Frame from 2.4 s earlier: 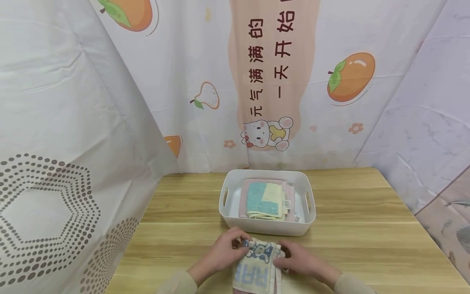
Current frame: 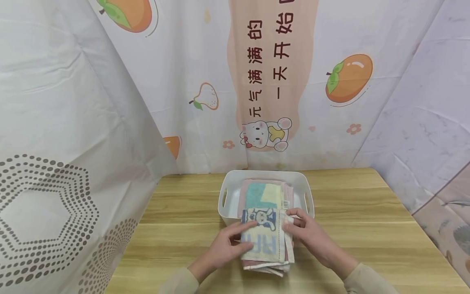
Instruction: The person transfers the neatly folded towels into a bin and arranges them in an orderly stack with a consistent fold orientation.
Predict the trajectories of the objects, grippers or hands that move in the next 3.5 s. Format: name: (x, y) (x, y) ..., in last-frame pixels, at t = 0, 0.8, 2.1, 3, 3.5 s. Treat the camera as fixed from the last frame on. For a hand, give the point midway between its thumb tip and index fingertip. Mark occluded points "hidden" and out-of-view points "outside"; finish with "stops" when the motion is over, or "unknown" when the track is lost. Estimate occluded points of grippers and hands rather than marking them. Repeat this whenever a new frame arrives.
stack of folded towels with blue bear print on top: (266, 238) (264, 214) (265, 197) stops
left hand: (254, 236) (253, 212) (255, 192) (253, 194) (254, 197)
right hand: (284, 223) (283, 210) (274, 195) stops

